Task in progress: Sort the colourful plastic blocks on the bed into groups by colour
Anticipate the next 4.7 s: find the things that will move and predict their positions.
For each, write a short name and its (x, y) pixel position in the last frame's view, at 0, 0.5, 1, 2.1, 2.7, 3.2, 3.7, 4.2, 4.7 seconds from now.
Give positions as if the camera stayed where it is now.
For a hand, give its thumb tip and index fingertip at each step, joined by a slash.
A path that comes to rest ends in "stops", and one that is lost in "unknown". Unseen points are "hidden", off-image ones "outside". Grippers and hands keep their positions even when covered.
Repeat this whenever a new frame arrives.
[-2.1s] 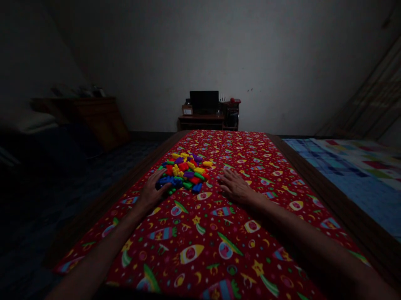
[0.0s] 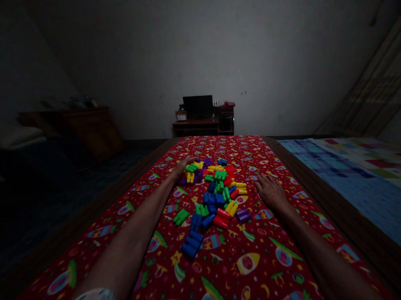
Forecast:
pile of multicoloured plastic blocks: (212, 193) (217, 197) (217, 197) (223, 181) (222, 188) (222, 192) (218, 193) stops
left hand: (189, 154)/(198, 160) (219, 156)/(226, 155) (191, 272)/(194, 212) (240, 204)/(247, 192) (215, 159)/(218, 157) (221, 162)/(226, 163) (203, 179)/(207, 173) (183, 180)/(188, 178) (184, 182)/(189, 183)
right hand: (257, 184)/(257, 177) (257, 184)/(257, 177) (257, 184)/(257, 177) (256, 183)/(255, 180) (238, 172)/(235, 167) (242, 163)/(233, 164) (231, 184)/(231, 175) (254, 183)/(249, 183) (253, 184)/(247, 184)

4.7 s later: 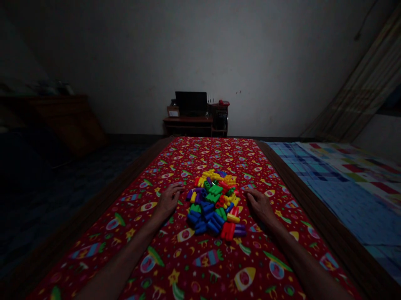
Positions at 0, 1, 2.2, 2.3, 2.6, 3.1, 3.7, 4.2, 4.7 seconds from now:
yellow plastic block: hidden (252, 166) hidden hidden (266, 168) hidden hidden hidden hidden
yellow plastic block: hidden (215, 177) (257, 169) (260, 168) (259, 167) hidden hidden hidden hidden
yellow plastic block: hidden hidden hidden (214, 176) (214, 175) (244, 164) (257, 168) hidden hidden
yellow plastic block: hidden hidden hidden hidden hidden hidden (212, 175) (231, 164) (264, 168)
right hand: (248, 194)/(242, 193) (253, 166)/(251, 167) (262, 168)/(260, 171) (264, 165)/(262, 165) (221, 177)/(218, 173) (246, 166)/(244, 170) (222, 170)/(216, 167) (232, 161)/(230, 162) (269, 165)/(268, 165)

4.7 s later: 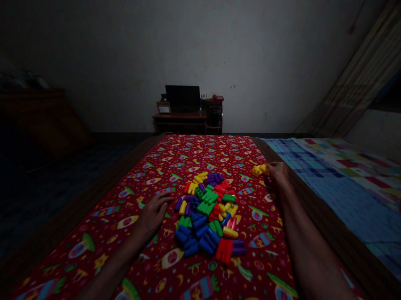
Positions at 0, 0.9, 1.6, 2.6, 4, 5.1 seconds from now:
yellow plastic block: (203, 176) (203, 176) (258, 165) hidden hidden hidden
yellow plastic block: (197, 180) (197, 180) (197, 180) (248, 166) hidden hidden
yellow plastic block: (192, 188) (192, 188) (192, 188) (192, 188) (246, 166) hidden
yellow plastic block: hidden hidden (231, 208) (231, 208) (231, 208) (239, 196)
right hand: (268, 164)/(267, 165) (207, 180)/(204, 180) (263, 162)/(260, 162) (251, 163)/(246, 161) (249, 165)/(245, 161) (240, 194)/(240, 195)

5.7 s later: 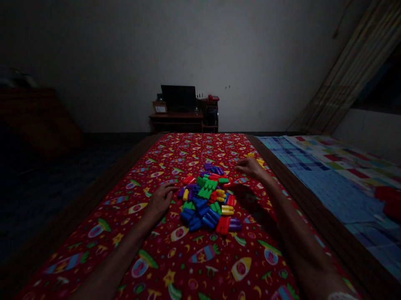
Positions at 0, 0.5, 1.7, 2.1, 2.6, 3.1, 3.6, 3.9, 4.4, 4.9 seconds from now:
yellow plastic block: (221, 196) (234, 171) (241, 170) (241, 170) (241, 170) hidden hidden hidden hidden hidden
yellow plastic block: (185, 195) (185, 195) (184, 195) (193, 186) (256, 160) hidden hidden hidden hidden hidden
yellow plastic block: (227, 210) (227, 210) (227, 210) (227, 210) (227, 210) (227, 210) (227, 210) (227, 210) (237, 194) (245, 181)
right hand: (236, 171)/(237, 175) (237, 169)/(242, 175) (184, 207)/(178, 203) (198, 190)/(195, 185) (256, 160)/(255, 160) (235, 173)/(232, 171) (240, 171)/(237, 171) (243, 170)/(240, 169) (230, 211)/(230, 210) (247, 185)/(249, 186)

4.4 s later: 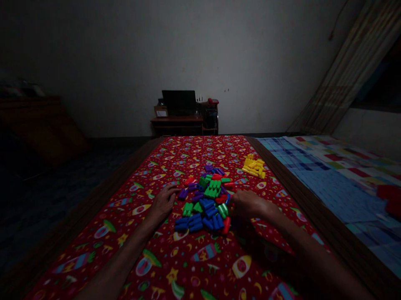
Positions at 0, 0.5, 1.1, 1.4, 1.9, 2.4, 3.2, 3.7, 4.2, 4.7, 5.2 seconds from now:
pile of multicoloured plastic blocks: (207, 202) (207, 202) (212, 201) (205, 194) (202, 194) (201, 198) (201, 194) (204, 196) stops
yellow plastic block: (237, 195) (244, 181) (247, 168) hidden hidden hidden hidden hidden hidden hidden hidden
green plastic block: hidden hidden hidden hidden hidden hidden (200, 175) (201, 176) (226, 162) (230, 164) (230, 164)
left hand: (174, 193)/(180, 192) (175, 192)/(180, 191) (197, 208)/(206, 195) (220, 224)/(226, 215) (192, 195)/(195, 184) (187, 238)/(183, 196) (196, 184)/(195, 178) (190, 184)/(193, 184) stops
right hand: (230, 211)/(230, 210) (247, 185)/(248, 186) (247, 166)/(244, 167) (217, 189)/(211, 181) (216, 207)/(207, 206) (222, 184)/(220, 174) (204, 200)/(199, 188) (200, 182)/(198, 178) (228, 159)/(226, 163) (244, 170)/(248, 157) (246, 170)/(251, 158)

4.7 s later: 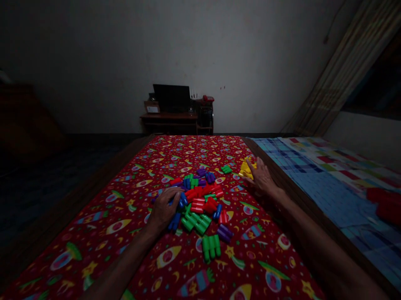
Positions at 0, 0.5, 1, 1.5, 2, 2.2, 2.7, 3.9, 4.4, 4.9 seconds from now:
green plastic block: hidden hidden hidden hidden hidden hidden (194, 183) (193, 178) (224, 169) (224, 168)
right hand: (241, 176)/(246, 161) (243, 174)/(248, 162) (241, 172)/(245, 163) (243, 154)/(243, 151) (245, 155)/(254, 163) (250, 152)/(256, 162) (208, 187)/(203, 188) (196, 177)/(198, 180) (227, 165)/(224, 167) (203, 170)/(198, 168)

